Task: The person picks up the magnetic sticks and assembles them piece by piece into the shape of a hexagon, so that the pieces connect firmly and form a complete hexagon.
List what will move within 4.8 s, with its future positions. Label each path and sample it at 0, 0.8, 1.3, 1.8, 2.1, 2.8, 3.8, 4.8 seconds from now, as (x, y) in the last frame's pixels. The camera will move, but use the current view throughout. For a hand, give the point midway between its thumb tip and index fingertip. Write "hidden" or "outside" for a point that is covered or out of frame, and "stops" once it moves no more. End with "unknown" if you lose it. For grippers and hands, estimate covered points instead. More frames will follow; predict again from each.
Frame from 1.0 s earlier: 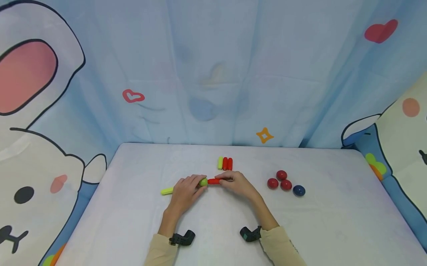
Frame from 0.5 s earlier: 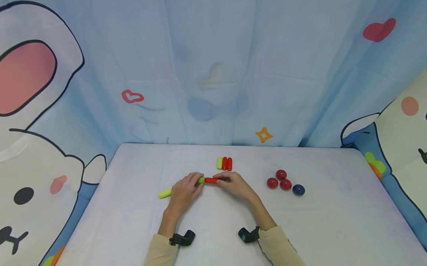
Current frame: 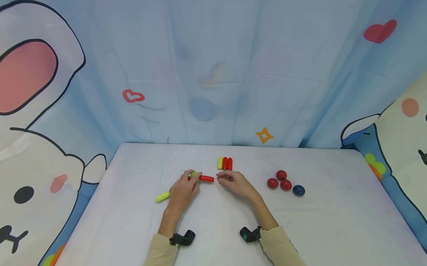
red magnetic ball: (272, 183) (272, 183) (272, 183) (272, 183) (272, 183) (272, 183) (267, 183) (230, 174)
right hand: (229, 177) (246, 167) (252, 164) (270, 159) (282, 159) (279, 172) (275, 183) (240, 172)

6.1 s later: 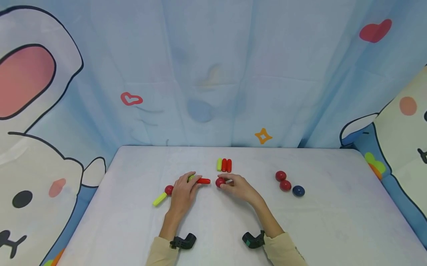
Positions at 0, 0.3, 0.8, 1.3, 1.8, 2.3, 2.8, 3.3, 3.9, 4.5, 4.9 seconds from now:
red magnetic stick: (204, 181) (204, 181) (206, 182) (206, 182) (205, 185) (203, 184) (202, 184) (203, 186) (205, 188) stops
red magnetic ball: (220, 183) (220, 183) (218, 183) (218, 183) (215, 184) (213, 183) (212, 182) (213, 184) (215, 186) stops
left hand: (213, 178) (214, 179) (216, 180) (217, 180) (219, 183) (218, 182) (218, 182) (219, 184) (221, 186) stops
right hand: (231, 180) (230, 181) (228, 181) (228, 181) (226, 183) (231, 179) (233, 177) (235, 176) stops

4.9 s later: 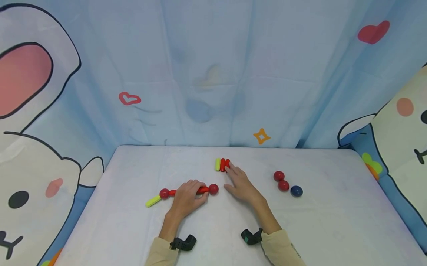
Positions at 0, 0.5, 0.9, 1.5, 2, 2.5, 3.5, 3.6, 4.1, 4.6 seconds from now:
red magnetic ball: (213, 189) (213, 189) (213, 189) (213, 189) (213, 187) (208, 184) (208, 184) (207, 184) (203, 185) (199, 186)
red magnetic stick: (228, 166) (232, 168) (232, 169) (235, 171) (236, 174) (229, 176) (220, 182) (219, 182) (215, 183) (210, 184)
right hand: (236, 175) (244, 172) (242, 173) (248, 174) (250, 172) (245, 171) (236, 178) (236, 179) (233, 180) (238, 176)

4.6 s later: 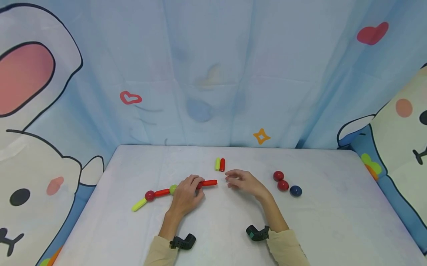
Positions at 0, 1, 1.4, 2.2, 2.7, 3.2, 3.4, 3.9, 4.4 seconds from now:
red magnetic ball: (199, 185) (193, 178) stops
red magnetic stick: (209, 183) (205, 180) (202, 180) (202, 180) (202, 177) (203, 178) (203, 181) stops
red magnetic ball: (278, 176) hidden hidden (269, 177) (252, 161) (240, 166) (237, 167) (224, 178) (219, 184)
right hand: (238, 176) (274, 161) (282, 167) (276, 175) (262, 159) (250, 162) (248, 164) (234, 175) (227, 181)

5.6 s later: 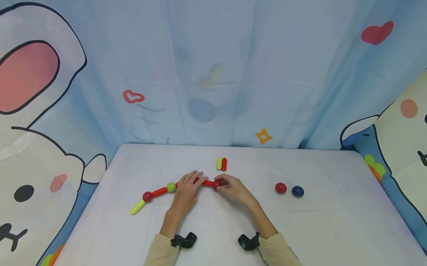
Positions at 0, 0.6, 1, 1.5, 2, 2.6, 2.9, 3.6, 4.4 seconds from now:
chain of magnetic sticks and balls: (171, 188) (167, 188) (165, 188) (162, 188) stops
red magnetic stick: (179, 184) (175, 184) (173, 185) stops
red magnetic stick: (207, 183) (202, 182) (201, 182) (196, 180) hidden hidden hidden hidden hidden
red magnetic ball: (217, 185) (211, 184) (210, 184) (206, 182) stops
right hand: (227, 182) (233, 177) (237, 176) (240, 174) (245, 171) (245, 171) (243, 173) (234, 176) (235, 175)

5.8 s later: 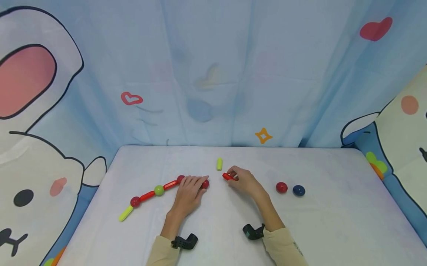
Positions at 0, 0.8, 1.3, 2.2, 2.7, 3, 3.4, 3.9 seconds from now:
chain of magnetic sticks and balls: (159, 191) (159, 191) (159, 191) (151, 192) (149, 193) (147, 194) stops
red magnetic stick: (171, 185) (170, 185) (170, 185) (161, 185) (160, 186) (158, 187) stops
red magnetic ball: (181, 179) (180, 179) (180, 179) (173, 179) (170, 179) (168, 180) stops
red magnetic ball: (205, 184) (204, 184) (202, 181) (195, 178) (194, 177) (192, 177) stops
red magnetic stick: (229, 177) (216, 187) (213, 186) (207, 182) (206, 181) (203, 182) stops
left hand: (220, 182) (219, 181) (220, 182) (215, 180) (213, 179) (210, 179) stops
right hand: (239, 177) (226, 186) (228, 183) (241, 175) (245, 175) (256, 171) (277, 173) (283, 183)

